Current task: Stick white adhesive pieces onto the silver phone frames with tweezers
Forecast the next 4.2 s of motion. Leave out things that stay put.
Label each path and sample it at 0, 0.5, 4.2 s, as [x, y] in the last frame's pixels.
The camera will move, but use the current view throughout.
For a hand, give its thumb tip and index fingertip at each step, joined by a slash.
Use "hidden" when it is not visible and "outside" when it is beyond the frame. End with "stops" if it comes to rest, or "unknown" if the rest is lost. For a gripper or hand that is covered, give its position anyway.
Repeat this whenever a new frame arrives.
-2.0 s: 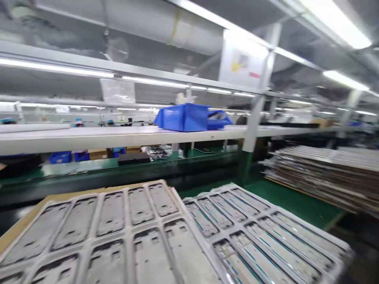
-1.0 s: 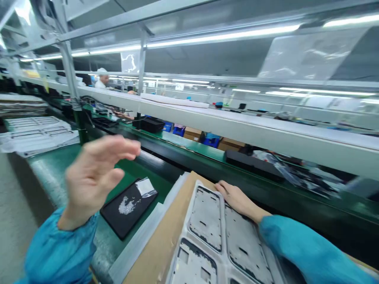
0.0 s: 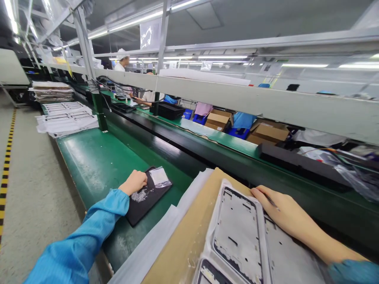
left hand: [148, 185]/[147, 181] [153, 189]/[154, 184] [253, 219]/[251, 211]

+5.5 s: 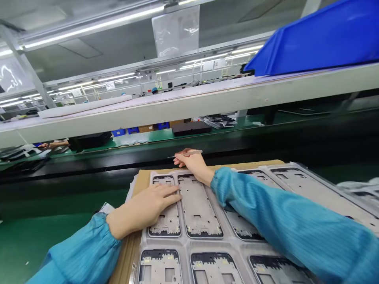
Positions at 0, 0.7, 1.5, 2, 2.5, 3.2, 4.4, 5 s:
metal tweezers: [187, 154] [181, 157] [179, 163] [177, 171] [177, 172] [174, 171] [179, 173] [177, 171]
left hand: [157, 203]/[181, 199] [161, 200]/[174, 209] [154, 189]/[155, 179] [156, 191]/[155, 181] [155, 194]/[160, 183] [153, 194]/[158, 183] [154, 194]/[161, 183] [153, 195]/[161, 183]
right hand: [173, 152]/[175, 156] [170, 153]/[169, 155] [163, 163]/[169, 167] [162, 178]/[169, 180] stops

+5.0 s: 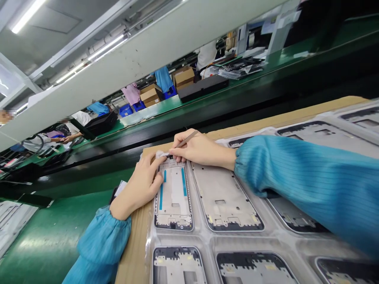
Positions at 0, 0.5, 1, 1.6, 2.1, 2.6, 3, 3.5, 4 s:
metal tweezers: [182, 143] [181, 144] [181, 141] [180, 143] [182, 142] [189, 126] [179, 126] hidden hidden
left hand: [159, 173]/[167, 158] [157, 172]/[166, 158] [157, 172]/[161, 157] [159, 171]/[165, 158] [158, 172]/[166, 158] [156, 172]/[166, 159] [153, 171]/[163, 159] [175, 177]/[199, 163] [187, 188]/[223, 180]
right hand: [169, 152]/[175, 154] [169, 153]/[175, 155] [168, 152]/[174, 154] [168, 153]/[173, 156] [168, 151]/[175, 155] [176, 135]/[178, 139] [171, 130]/[176, 134] [203, 130]/[203, 129] [203, 129]/[204, 126]

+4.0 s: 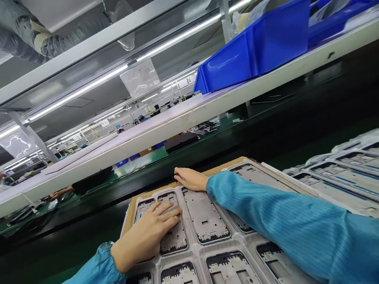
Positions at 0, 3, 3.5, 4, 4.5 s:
metal tweezers: hidden hidden hidden [139, 246] [143, 229]
left hand: [161, 230]/[185, 219] [112, 226]/[118, 233] [110, 234]/[114, 237] [123, 241]/[120, 240] [116, 232]/[121, 222]

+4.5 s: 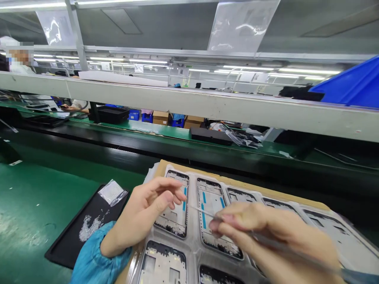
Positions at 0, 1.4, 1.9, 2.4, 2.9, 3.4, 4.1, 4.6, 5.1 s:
metal tweezers: [261, 239] [237, 179] [234, 178] [231, 175] [227, 177] [235, 172] [241, 181] [239, 182] [243, 179]
left hand: [176, 197]/[183, 189] [206, 191]/[207, 181] [203, 190]/[207, 180] [202, 189]/[204, 180] [200, 188]/[203, 181] [197, 187]/[203, 182] [96, 196]/[94, 193] [110, 198]/[108, 193] [117, 199]/[116, 193]
right hand: [220, 218]/[227, 230] [214, 178]/[222, 182] [213, 178]/[221, 181] [211, 178]/[221, 181] [211, 178]/[222, 181] [217, 172]/[226, 176] [218, 178]/[221, 177] [215, 183]/[221, 178] [223, 176]/[224, 178]

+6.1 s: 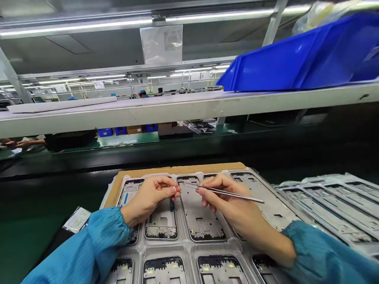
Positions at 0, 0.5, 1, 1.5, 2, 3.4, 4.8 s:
metal tweezers: [225, 193] [235, 203] [236, 205] [233, 204] [225, 189] [251, 166] [212, 167]
silver phone frame: [200, 209] [200, 209] [200, 209] [200, 209] [200, 209] hidden [211, 206]
left hand: [182, 191]/[177, 187] [186, 196]/[179, 194] [187, 197]/[180, 194] [186, 205]/[180, 198] [187, 201]/[185, 195] unknown
right hand: [197, 185]/[206, 189] [203, 197]/[213, 204] [203, 199]/[215, 207] [201, 199]/[213, 207] [202, 192]/[208, 197] [225, 159]/[229, 167] [197, 173]/[205, 175]

